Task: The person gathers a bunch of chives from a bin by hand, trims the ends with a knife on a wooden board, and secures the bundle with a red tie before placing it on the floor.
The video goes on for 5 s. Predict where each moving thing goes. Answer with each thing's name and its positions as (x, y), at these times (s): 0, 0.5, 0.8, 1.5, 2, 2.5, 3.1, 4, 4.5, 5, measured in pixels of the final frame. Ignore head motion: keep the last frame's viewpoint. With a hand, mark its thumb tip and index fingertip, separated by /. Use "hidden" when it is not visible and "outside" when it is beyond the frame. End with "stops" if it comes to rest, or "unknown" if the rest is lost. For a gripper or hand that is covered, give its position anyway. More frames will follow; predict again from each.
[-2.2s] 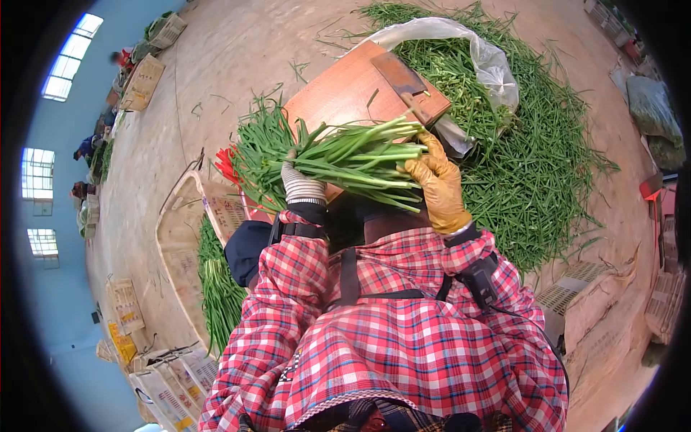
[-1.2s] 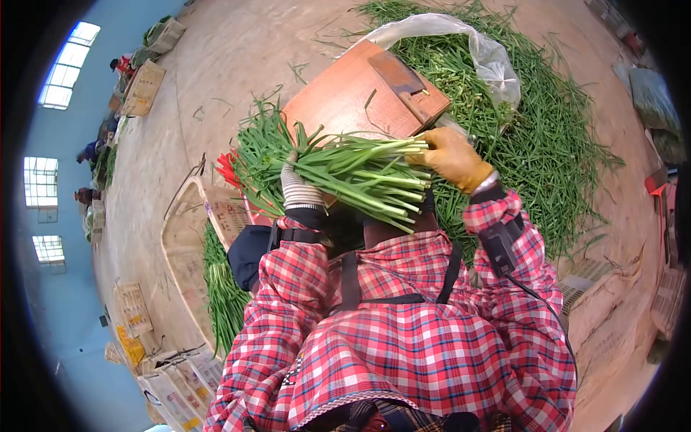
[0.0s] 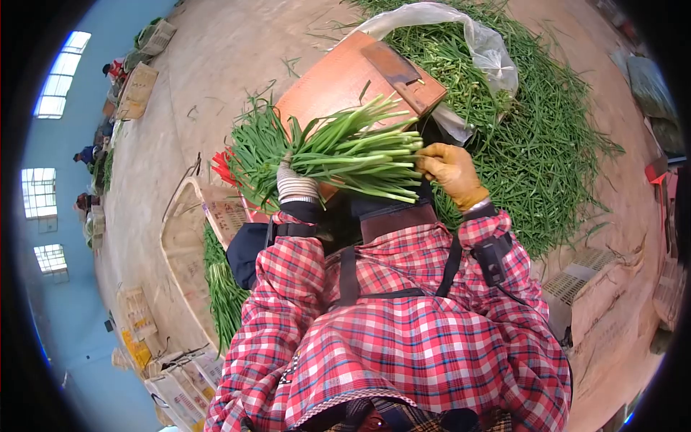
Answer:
bunch of green chives: (335, 153) (308, 145) (320, 111) (325, 173) (343, 193) (370, 204) (374, 206) (375, 208) stops
left hand: (287, 150)/(299, 146) (278, 115)/(291, 107) (343, 109)/(360, 93) (319, 172)/(357, 158) (337, 223)/(345, 204) (356, 240)/(367, 212) (356, 245)/(373, 218) (354, 246)/(372, 222) (351, 243)/(370, 220) (349, 240)/(367, 224)
right hand: (424, 159)/(420, 158) (432, 133)/(420, 75) (279, 118)/(271, 96) (321, 247)/(290, 241) (433, 199)/(434, 185) (499, 154)/(502, 141) (459, 180)/(450, 180) (436, 185)/(429, 188) (444, 196)/(442, 199) (441, 199)/(436, 200)

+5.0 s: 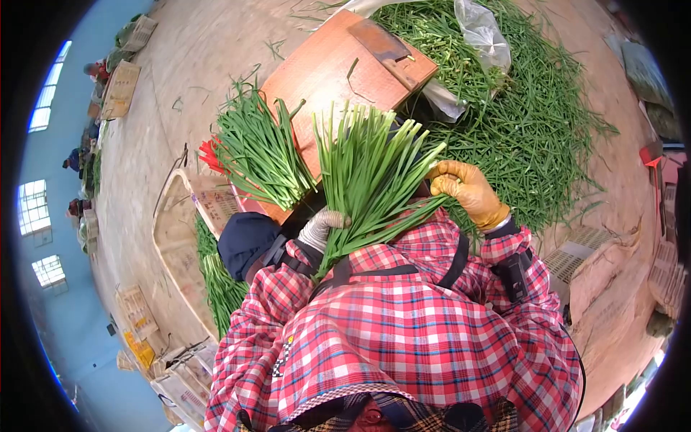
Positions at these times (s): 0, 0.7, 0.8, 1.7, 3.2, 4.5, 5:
bunch of green chives: (363, 190) (373, 192) (375, 191) (380, 192) (394, 184) (381, 192) (545, 104)
left hand: (342, 223)/(360, 205) (366, 230)/(374, 204) (370, 230)/(377, 205) (372, 227)/(379, 198) (380, 235)/(368, 186) (364, 171)/(367, 156) (366, 198)/(369, 202)
right hand: (436, 176)/(431, 178) (520, 102)/(525, 74) (455, 117)/(449, 81) (389, 128)/(379, 104) (425, 178)/(428, 96) (385, 144)/(379, 125) unknown

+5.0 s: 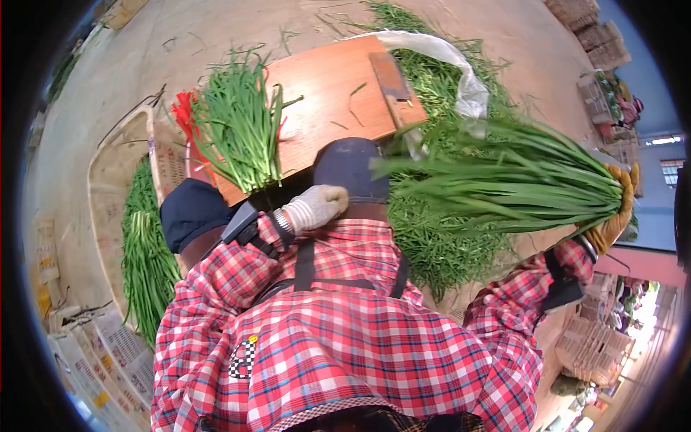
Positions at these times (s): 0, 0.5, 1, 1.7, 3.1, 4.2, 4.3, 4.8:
bunch of green chives: (518, 181) (414, 96) (168, 105) (235, 129) (238, 124) (232, 112) (231, 113) (233, 124)
left hand: (339, 208)/(340, 212) (334, 148)/(399, 183) (191, 134)/(191, 121) (255, 151)/(229, 149) (274, 156)/(230, 136) (263, 156)/(233, 148) (255, 162)/(223, 155) (249, 159)/(228, 160)
right hand: (611, 175)/(615, 157) (467, 109)/(477, 79) (193, 195)/(176, 188) (276, 201)/(283, 206) (280, 201)/(277, 209) (236, 154)/(225, 148) (241, 160)/(230, 152) (256, 109)/(244, 108)

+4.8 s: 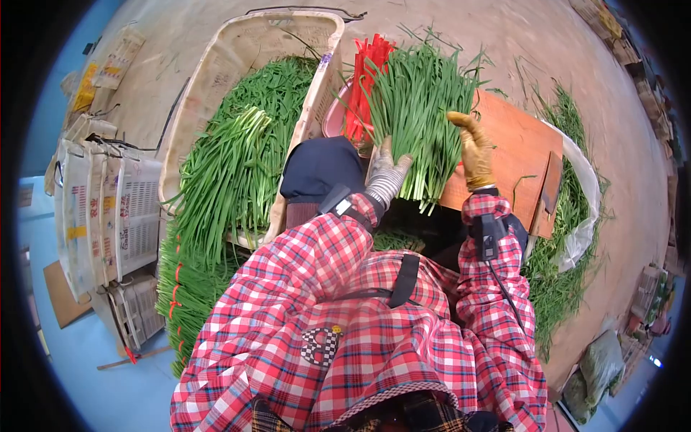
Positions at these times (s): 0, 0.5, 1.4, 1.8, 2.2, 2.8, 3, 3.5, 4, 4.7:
left hand: (408, 157)/(384, 137) (411, 152)/(390, 137) (410, 156)/(394, 136) (411, 157)/(395, 137) (415, 158)/(396, 137) (413, 166)/(397, 140) (414, 165)/(396, 138) (418, 159)/(390, 135) stops
right hand: (456, 129)/(447, 118) (437, 130)/(443, 137) (414, 165)/(428, 163) (438, 141)/(443, 147) (437, 150)/(440, 158) (424, 156)/(422, 156) (418, 157)/(425, 161) (435, 162)/(430, 164) (512, 239)/(506, 229) (408, 217)/(410, 223)

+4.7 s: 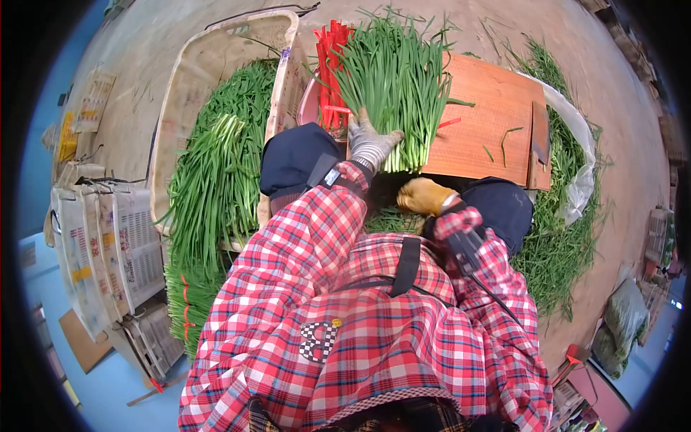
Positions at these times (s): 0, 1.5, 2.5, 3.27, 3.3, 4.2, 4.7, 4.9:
red tie: (448, 123) (437, 140) (327, 107) (333, 110) (334, 109) (354, 126) (393, 118) (405, 127)
left hand: (400, 135)/(357, 108) (408, 146)/(361, 113) (388, 138)/(362, 112) (349, 115)/(347, 119) (349, 113)/(348, 118) (346, 131)/(345, 131) (383, 127)/(385, 122) (391, 133)/(395, 129)
right hand: (397, 191)/(401, 197) (443, 147)/(442, 139) (390, 135)/(364, 113) (374, 144)/(373, 142) (374, 144)/(372, 142) (375, 143)/(372, 141) (398, 133)/(380, 119) (407, 128)/(396, 98)

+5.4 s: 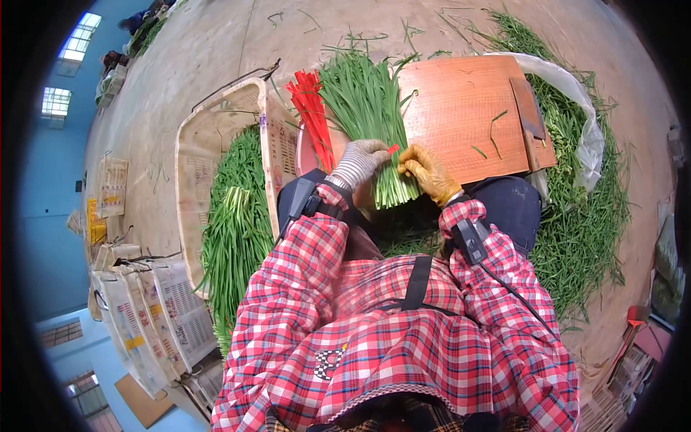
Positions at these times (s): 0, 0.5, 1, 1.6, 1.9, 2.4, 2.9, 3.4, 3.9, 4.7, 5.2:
red tie: (393, 150) (399, 150) (396, 155) (400, 152) (396, 153) (399, 156) (410, 160) (399, 154) (402, 152) (405, 149) (390, 156)
left hand: (387, 154)/(388, 155) (394, 153)/(395, 157) (398, 160)/(390, 145) (393, 153)/(389, 155) (387, 155)/(387, 158) (392, 156)/(392, 159) (402, 161)/(406, 159) (392, 141)/(396, 152) (392, 140)/(392, 141) (400, 149)/(398, 146) (373, 156)/(363, 153)
right hand: (407, 163)/(400, 154) (403, 155)/(402, 146) (406, 147)/(401, 150) (406, 146)/(401, 149) (403, 144)/(401, 149) (404, 150)/(405, 160) (405, 149)/(403, 158) (403, 149)/(402, 159) (395, 158)/(391, 149) (410, 138)/(405, 140) (405, 154)/(408, 151)

